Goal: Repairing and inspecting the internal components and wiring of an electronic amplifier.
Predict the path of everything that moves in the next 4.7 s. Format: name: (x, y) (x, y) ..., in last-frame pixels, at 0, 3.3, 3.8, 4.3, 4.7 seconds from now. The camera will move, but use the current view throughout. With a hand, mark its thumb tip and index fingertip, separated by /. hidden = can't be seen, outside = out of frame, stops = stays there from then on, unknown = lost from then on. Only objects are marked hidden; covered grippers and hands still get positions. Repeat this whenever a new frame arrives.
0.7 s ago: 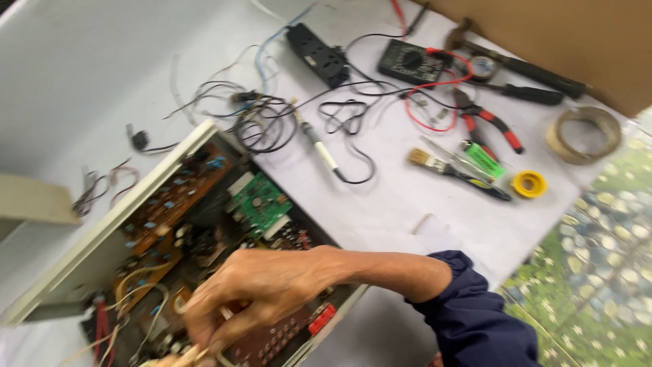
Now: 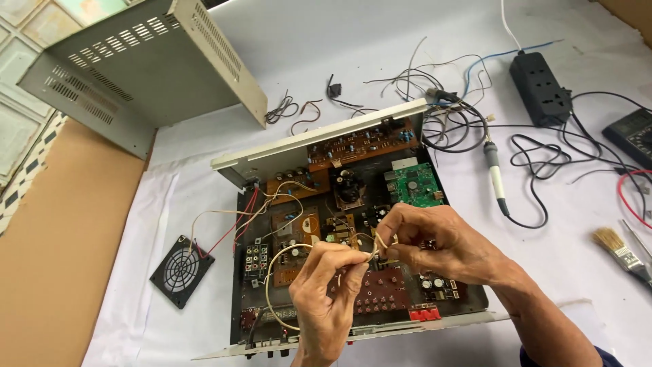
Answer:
cream insulated wire: (378, 243) (395, 238) stops
right hand: (387, 250)/(383, 248) (410, 255)/(395, 256) stops

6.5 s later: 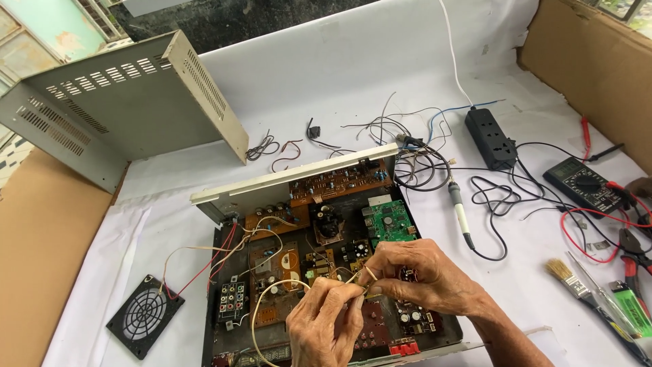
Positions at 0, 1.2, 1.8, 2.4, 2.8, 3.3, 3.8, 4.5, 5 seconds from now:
cream insulated wire: (267, 290) (261, 292) (259, 296) (256, 304) (258, 310) (263, 311) (274, 293) (264, 290) (268, 295)
cream insulated wire: (367, 271) (358, 257) (382, 248) (393, 244) (367, 254) (356, 279) (359, 259) (367, 275) (371, 275)
left hand: (361, 294)/(361, 291) (362, 294)/(360, 292) (361, 297)/(359, 288) (353, 293)/(352, 294) (354, 296)/(354, 296) (372, 321)/(372, 318) (360, 303)/(364, 300) (345, 302)/(347, 291) (345, 302)/(346, 291)
right hand: (368, 288)/(365, 283) (386, 281)/(368, 285) unknown

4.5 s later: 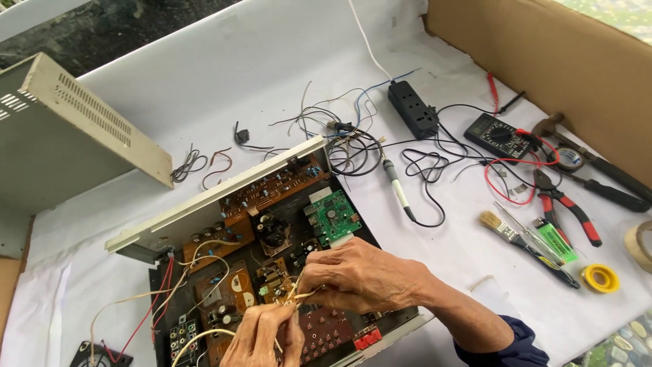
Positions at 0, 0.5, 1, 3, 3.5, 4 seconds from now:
cream insulated wire: (202, 335) (208, 339) hidden hidden hidden outside
cream insulated wire: (300, 295) (302, 296) (315, 301) hidden hidden (361, 274)
right hand: (304, 299)/(307, 294) (305, 303)/(305, 298) (320, 331)/(311, 329) unknown

